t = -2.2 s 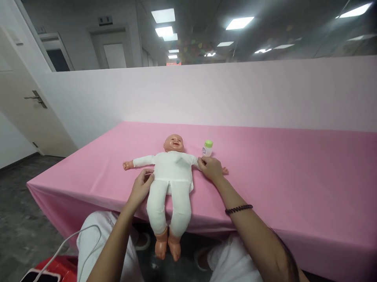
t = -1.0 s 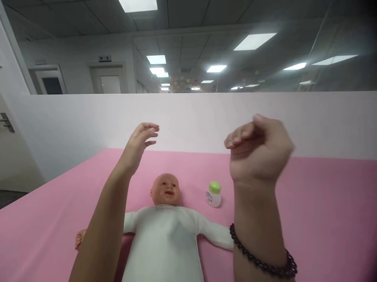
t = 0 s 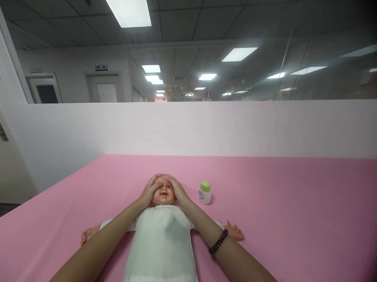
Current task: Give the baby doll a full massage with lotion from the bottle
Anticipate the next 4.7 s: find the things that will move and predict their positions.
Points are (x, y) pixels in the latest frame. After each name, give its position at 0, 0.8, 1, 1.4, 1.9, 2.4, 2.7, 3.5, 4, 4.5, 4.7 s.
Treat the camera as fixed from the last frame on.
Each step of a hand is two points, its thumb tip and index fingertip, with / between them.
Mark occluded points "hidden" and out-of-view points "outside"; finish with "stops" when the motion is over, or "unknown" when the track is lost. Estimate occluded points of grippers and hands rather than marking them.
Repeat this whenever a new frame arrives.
right hand: (166, 176)/(163, 174) (165, 184)/(165, 175) (166, 182)/(165, 175) (168, 181)/(165, 176) (166, 185)/(166, 176) (169, 184)/(166, 176) (169, 184)/(166, 176) (167, 184)/(165, 176) (169, 183)/(166, 176) (167, 185)/(165, 176) (167, 185)/(165, 176)

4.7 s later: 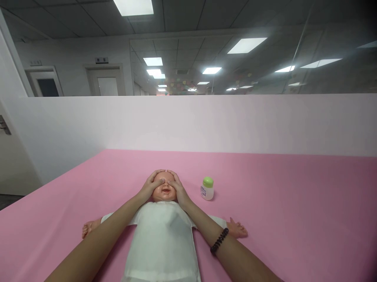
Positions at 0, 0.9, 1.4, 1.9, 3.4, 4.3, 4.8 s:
baby doll in white outfit: (163, 235) (162, 235) (162, 235) (162, 235) (162, 234) (162, 235) (163, 243)

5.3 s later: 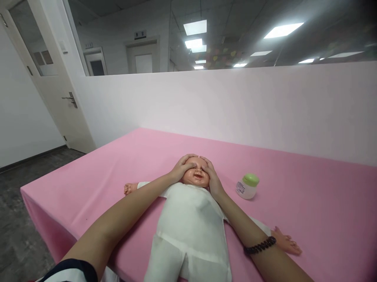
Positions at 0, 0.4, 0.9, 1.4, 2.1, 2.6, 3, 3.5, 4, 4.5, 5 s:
left hand: (195, 165)/(198, 158) (195, 165)/(197, 158) (195, 165)/(197, 158) (195, 165)/(197, 158) (195, 164)/(197, 157) (195, 164)/(197, 157) (195, 164)/(197, 157) (195, 164)/(197, 158) (187, 240)/(188, 194) (125, 256)/(132, 211) unknown

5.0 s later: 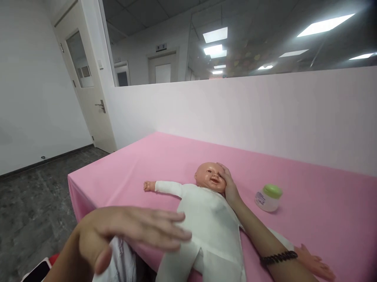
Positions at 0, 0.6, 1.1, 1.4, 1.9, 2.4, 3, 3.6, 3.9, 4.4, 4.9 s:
baby doll in white outfit: (206, 227) (203, 225) (204, 220) stops
right hand: (219, 170)/(217, 164) (220, 170)/(217, 164) (221, 168)/(216, 161) (217, 171)/(216, 162) (216, 171)/(215, 163) (216, 171)/(216, 162) (212, 188)/(222, 161) (218, 189)/(219, 162) stops

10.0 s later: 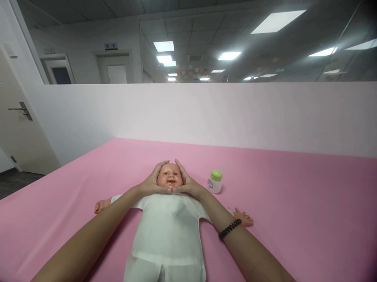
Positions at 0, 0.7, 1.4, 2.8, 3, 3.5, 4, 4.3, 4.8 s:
left hand: (171, 191)/(168, 161) (170, 189)/(168, 162) (170, 189)/(167, 161) (161, 163)/(172, 168) (158, 164)/(169, 174) unknown

